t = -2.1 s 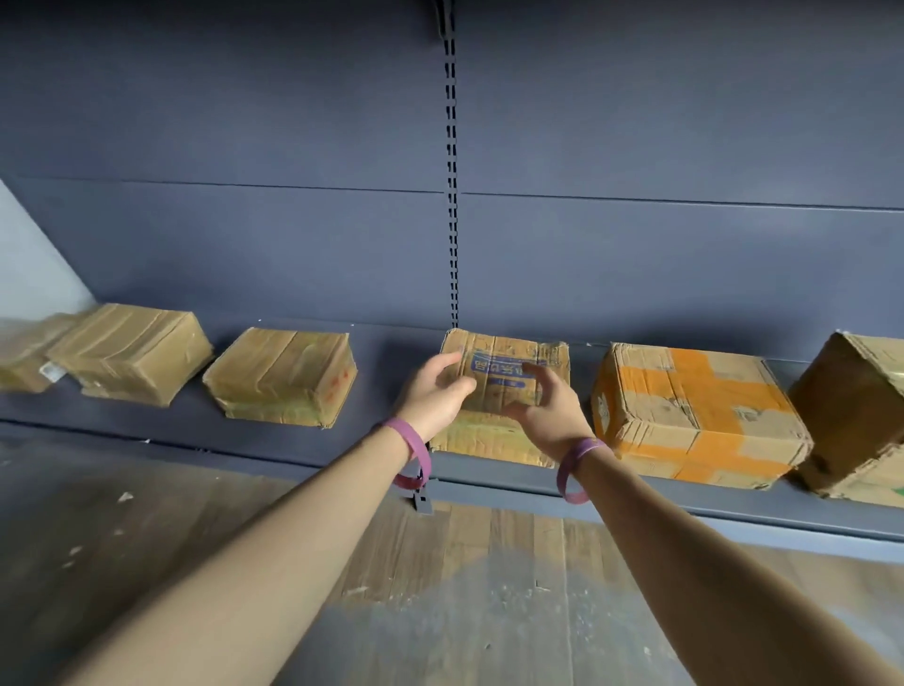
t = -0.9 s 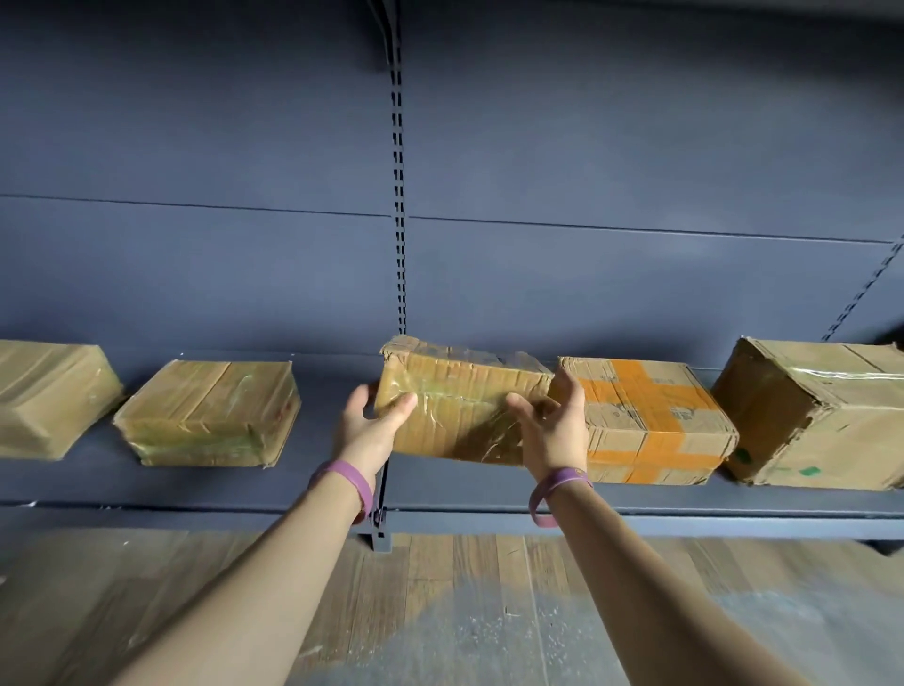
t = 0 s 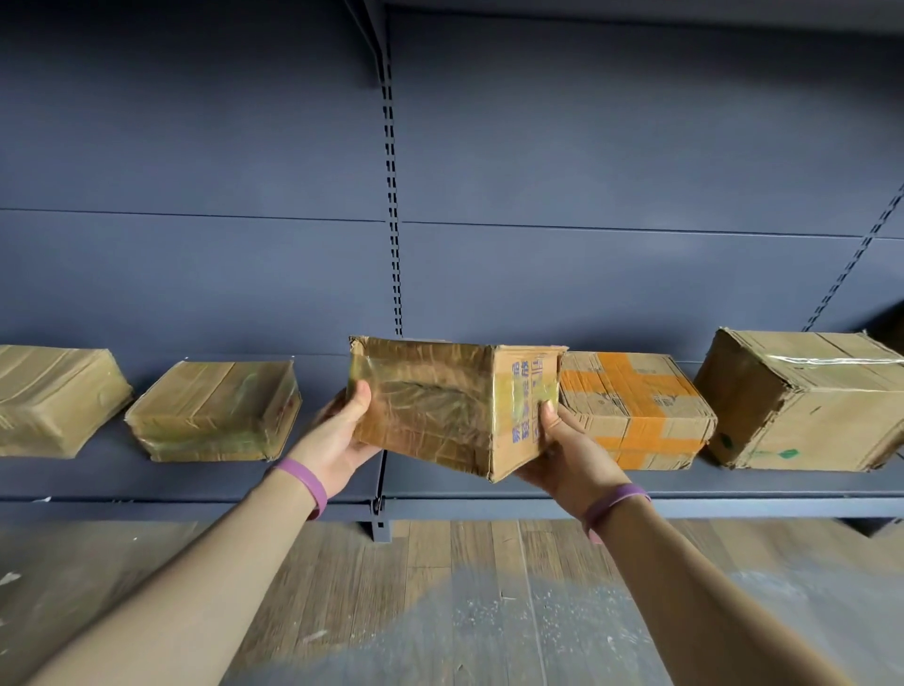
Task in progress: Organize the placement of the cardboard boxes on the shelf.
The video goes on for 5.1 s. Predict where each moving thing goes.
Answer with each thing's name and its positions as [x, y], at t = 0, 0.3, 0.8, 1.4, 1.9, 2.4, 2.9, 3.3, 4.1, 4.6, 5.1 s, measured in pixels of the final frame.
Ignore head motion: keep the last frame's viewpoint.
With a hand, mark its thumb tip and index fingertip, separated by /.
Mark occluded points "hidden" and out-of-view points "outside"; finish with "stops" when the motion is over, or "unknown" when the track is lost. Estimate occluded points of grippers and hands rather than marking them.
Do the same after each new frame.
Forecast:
cardboard box with blue print: [455, 405] [458, 406] [470, 393] [444, 384] [467, 380] [433, 382] [446, 389] [469, 397] [436, 364] [468, 409] [444, 423]
left hand: [369, 380]/[385, 381] [387, 384]/[374, 384] [437, 394]/[424, 378] [360, 376]/[386, 378] [360, 359]/[367, 385] [375, 381]/[377, 377] [358, 383]/[377, 386] [372, 364]/[372, 386] [347, 375]/[369, 379] [385, 382]/[378, 407] [384, 378]/[394, 407]
right hand: [539, 407]/[519, 407] [525, 416]/[528, 414] [505, 410]/[520, 407] [538, 398]/[534, 408] [531, 398]/[534, 402] [529, 391]/[512, 405] [537, 403]/[510, 413] [520, 404]/[524, 403] [546, 386]/[545, 396] [529, 403]/[545, 421] [496, 419]/[518, 414]

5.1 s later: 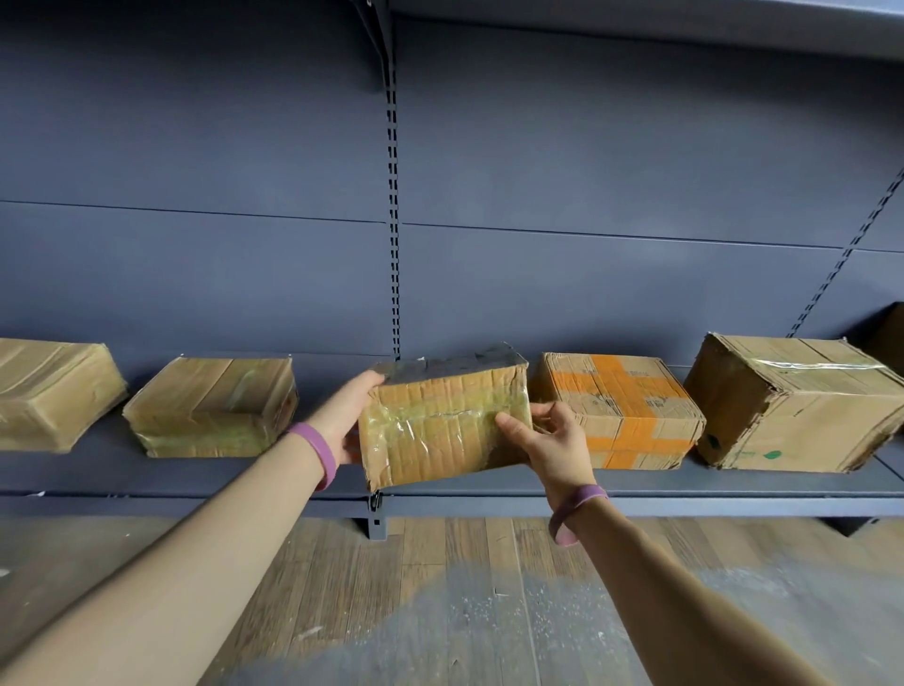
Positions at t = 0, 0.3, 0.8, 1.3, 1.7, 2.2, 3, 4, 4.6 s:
cardboard box with blue print: [445, 420] [443, 412] [449, 425] [439, 414] [456, 409] [442, 418] [446, 394] [454, 420] [453, 409]
left hand: [387, 376]/[396, 404] [386, 397]/[393, 399] [388, 361]/[395, 386] [380, 377]/[388, 392] [391, 398]/[387, 404] [375, 396]/[391, 394] [363, 433]/[381, 400] [381, 354]/[402, 380] [402, 409]/[404, 410]
right hand: [496, 416]/[517, 412] [538, 371]/[499, 393] [493, 432]/[505, 417] [490, 402]/[495, 422] [501, 408]/[510, 412] [480, 441]/[509, 422] [522, 415]/[522, 415] [507, 445]/[532, 368] [488, 452]/[490, 411]

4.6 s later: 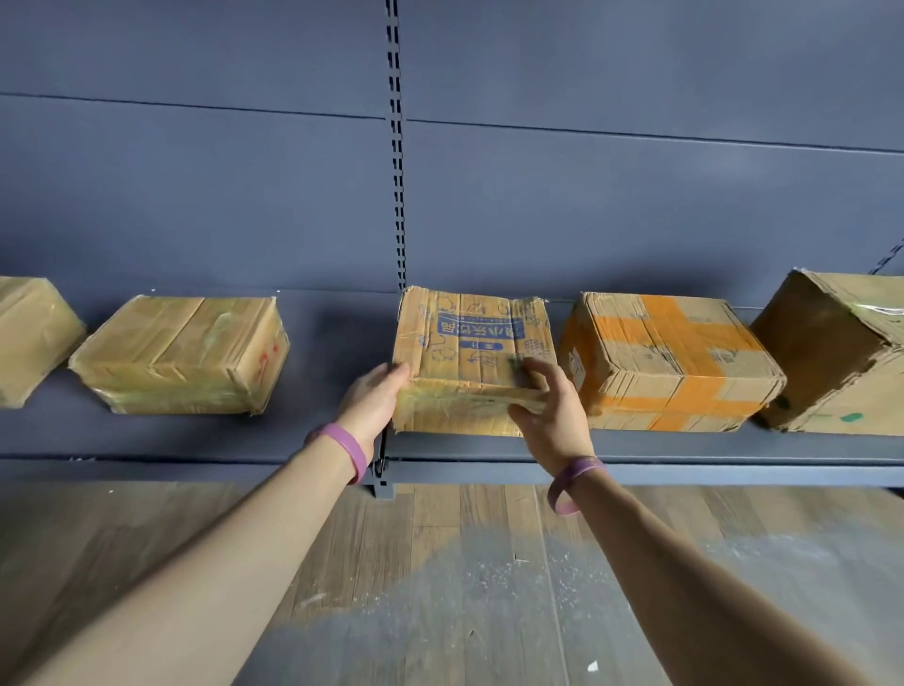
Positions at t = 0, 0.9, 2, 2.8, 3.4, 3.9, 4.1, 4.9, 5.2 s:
cardboard box with orange tape: [668, 362] [668, 362] [648, 361] [670, 375] [670, 340] [702, 330] [701, 341] [701, 282] [711, 313]
left hand: [409, 363]/[411, 364] [496, 333]/[482, 306] [662, 405]/[595, 338] [675, 369]/[637, 361] [662, 336]/[638, 328] [671, 324]/[626, 320] [673, 332]/[609, 322] [753, 298]/[685, 305] [747, 315]/[698, 321]
right hand: [514, 415]/[517, 366] [527, 367]/[536, 315] [775, 411]/[754, 351] [792, 365]/[814, 323] [883, 325]/[852, 334] outside/[841, 352] [897, 344]/[864, 348] outside/[867, 326] outside/[848, 325]

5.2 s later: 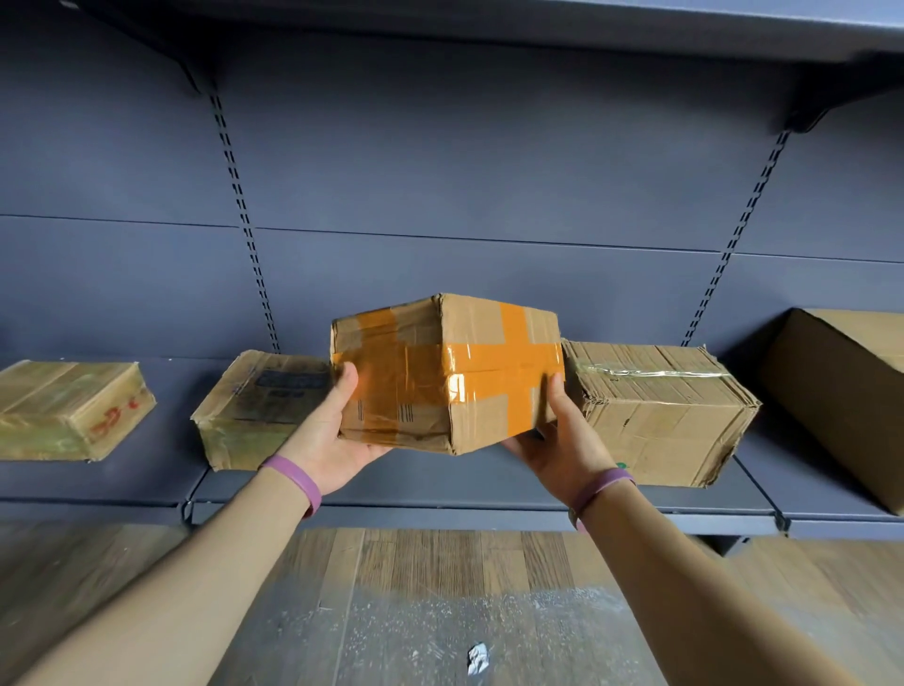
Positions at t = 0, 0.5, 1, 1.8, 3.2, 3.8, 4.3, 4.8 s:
cardboard box with orange tape: [446, 372] [486, 365] [444, 369] [480, 371] [471, 390] [453, 402] [449, 397] [455, 404]
left hand: [364, 365]/[384, 374] [379, 335]/[392, 353] [350, 363]/[359, 367] [414, 356]/[423, 356] [417, 374]/[397, 375] [399, 397]/[390, 380] [386, 367]/[367, 379] [392, 433]/[374, 390]
right hand: [548, 374]/[519, 379] [530, 389]/[546, 394] [551, 377]/[522, 388] [525, 387]/[524, 387] [524, 397]/[550, 399] [559, 354]/[542, 381] [495, 409]/[521, 407] [541, 357]/[533, 394]

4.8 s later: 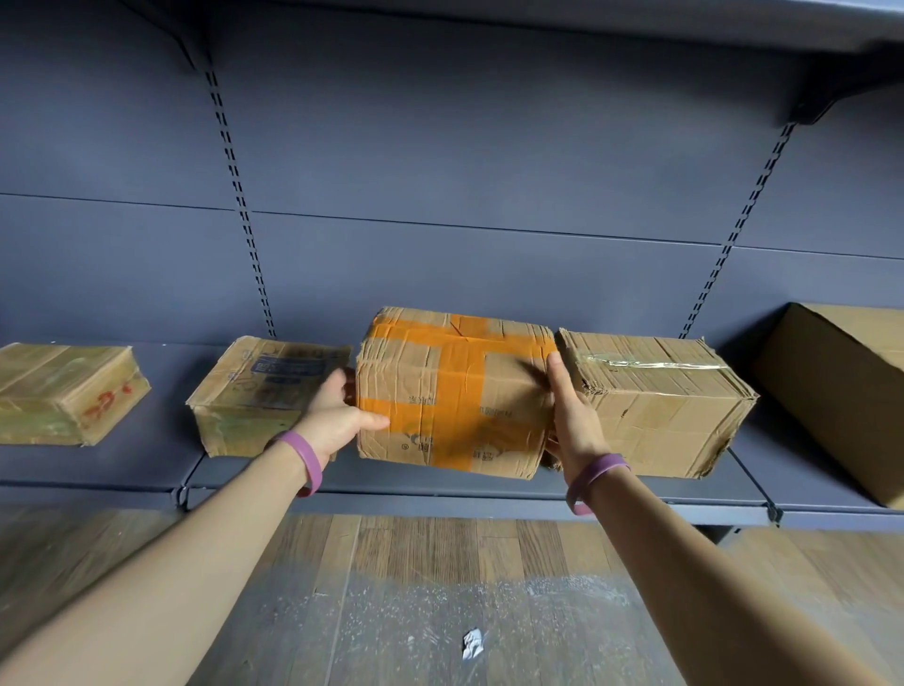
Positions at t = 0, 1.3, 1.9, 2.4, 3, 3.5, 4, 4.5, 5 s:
cardboard box with orange tape: [455, 392] [463, 404] [456, 395] [462, 403] [447, 416] [448, 411] [440, 409] stops
left hand: [391, 421]/[373, 377] [429, 422]/[390, 375] [373, 375]/[380, 380] [364, 423]/[369, 402] [377, 363]/[374, 348] [389, 414]/[373, 401] [393, 394]/[382, 380] [443, 363]/[438, 349] [549, 393]/[528, 367]
right hand: [544, 345]/[534, 382] [530, 390]/[535, 392] [525, 412]/[535, 391] [559, 351]/[554, 374] [504, 451]/[526, 378] [494, 457]/[494, 407] [477, 431]/[490, 390] [450, 413]/[474, 372] [585, 405]/[592, 361]

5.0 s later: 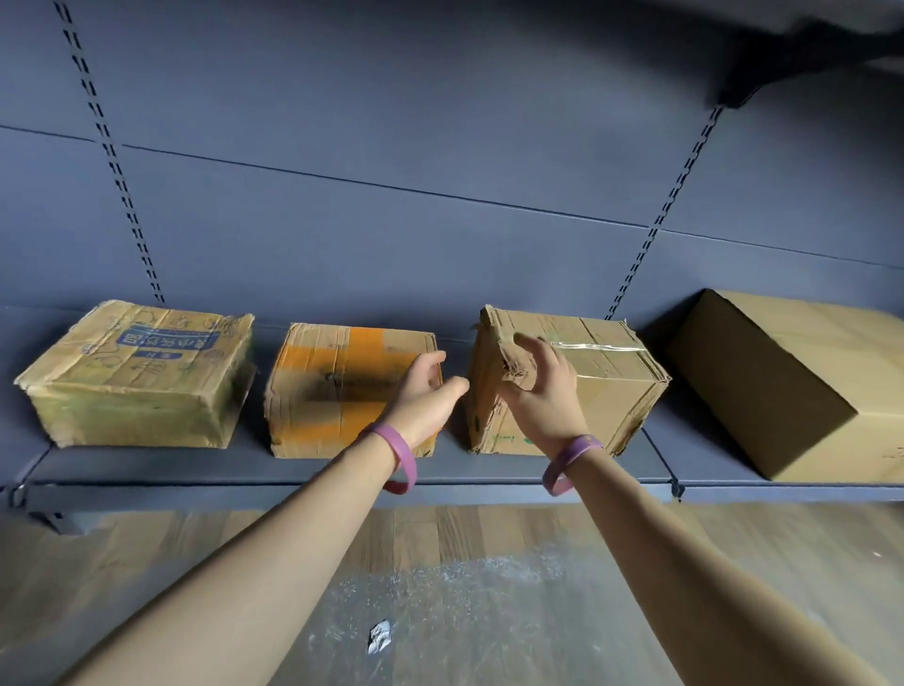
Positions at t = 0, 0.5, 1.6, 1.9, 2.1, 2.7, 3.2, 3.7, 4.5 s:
cardboard box with green leaf logo: [568, 382] [568, 382] [578, 402] [589, 392] [570, 392] [581, 372] [627, 347] [577, 342] [620, 339]
left hand: [463, 375]/[444, 347] [552, 379]/[493, 338] [518, 368]/[503, 353] [513, 358]/[509, 352] [497, 359]/[494, 353] [510, 348]/[497, 337] [639, 357]/[608, 350] [508, 348]/[517, 336] [531, 330]/[505, 350]
right hand: [500, 388]/[511, 342] [605, 395]/[604, 347] [658, 402]/[661, 387] [704, 376]/[679, 381] [704, 392]/[684, 382] [693, 401]/[670, 403] [683, 380]/[671, 372] [662, 382]/[649, 379] [702, 382]/[692, 385]

